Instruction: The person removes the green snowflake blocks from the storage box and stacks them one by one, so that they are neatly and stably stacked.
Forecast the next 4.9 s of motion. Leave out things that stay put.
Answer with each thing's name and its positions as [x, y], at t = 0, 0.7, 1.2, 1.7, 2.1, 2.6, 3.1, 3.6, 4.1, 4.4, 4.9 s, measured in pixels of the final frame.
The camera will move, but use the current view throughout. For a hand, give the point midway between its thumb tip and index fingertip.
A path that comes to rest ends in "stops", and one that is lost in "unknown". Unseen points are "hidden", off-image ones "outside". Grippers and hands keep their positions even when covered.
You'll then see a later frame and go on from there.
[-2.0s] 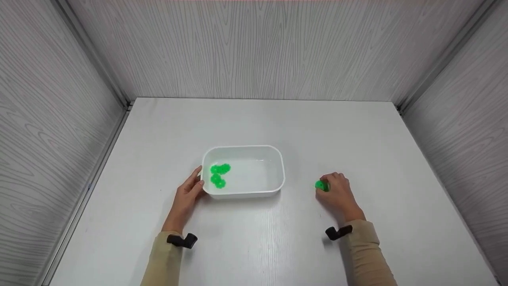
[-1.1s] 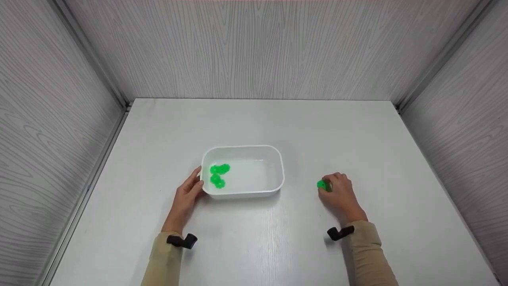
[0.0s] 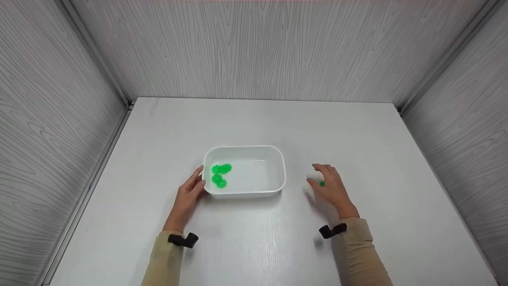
green snowflake block: [227, 168] [227, 168] [227, 168] [227, 168] [227, 168] [226, 168] [225, 169] [228, 167] [237, 169] [245, 166] [264, 166]
right hand: [307, 168] [280, 157] [258, 157] [236, 162] [225, 163] [221, 166] [221, 166] [225, 165] [235, 166] [242, 164] [261, 164]

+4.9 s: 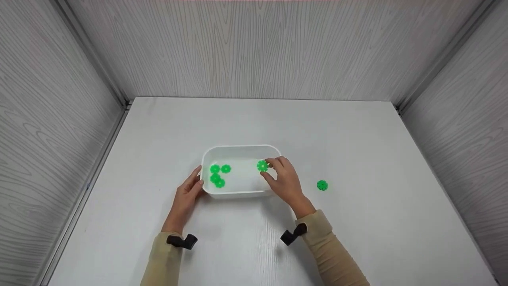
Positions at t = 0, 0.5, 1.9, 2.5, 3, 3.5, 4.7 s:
green snowflake block: [263, 165] [285, 171] [322, 184] stops
right hand: [260, 163] [282, 169] [319, 180] [315, 178] [302, 174] [287, 169] [239, 164]

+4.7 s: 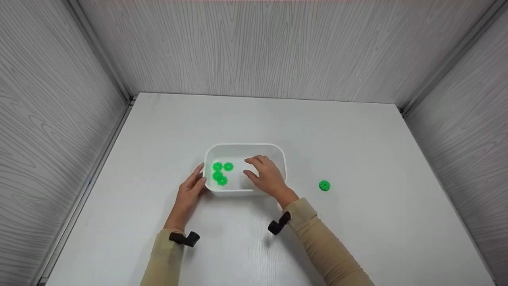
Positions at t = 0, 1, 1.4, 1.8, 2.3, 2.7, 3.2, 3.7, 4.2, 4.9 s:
green snowflake block: [217, 175] [217, 175] [217, 175] [217, 175] [218, 172] [224, 171] [238, 166] [250, 165] [266, 168] [292, 172]
right hand: [242, 162] [218, 172] [216, 173] [215, 172] [215, 169] [222, 168] [235, 164] [248, 162] [264, 165] [290, 169]

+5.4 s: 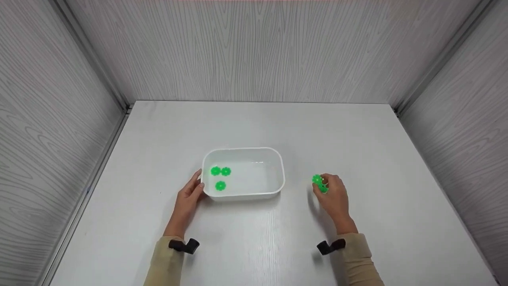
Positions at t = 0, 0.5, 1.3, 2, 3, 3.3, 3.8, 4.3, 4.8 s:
right hand: [313, 177] [320, 182] [313, 175] [275, 164] [228, 168] [222, 175] [219, 182] stops

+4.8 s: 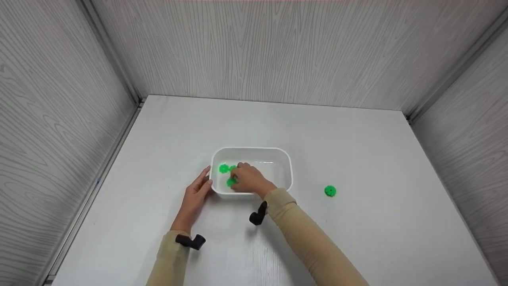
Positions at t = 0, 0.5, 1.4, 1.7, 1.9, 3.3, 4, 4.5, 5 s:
green snowflake block: [231, 182] [232, 180] [250, 174] [261, 176] [268, 178] [320, 191] [330, 190] stops
right hand: [229, 180] [230, 176] [248, 171] [259, 174] [266, 176] [318, 189] [330, 190] [329, 188] [328, 185]

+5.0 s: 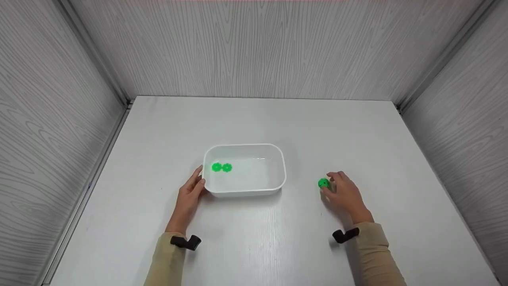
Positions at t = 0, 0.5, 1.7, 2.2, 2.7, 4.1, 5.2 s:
right hand: [321, 178] [319, 173] [263, 158] [237, 156] [227, 156] [224, 166] [230, 163]

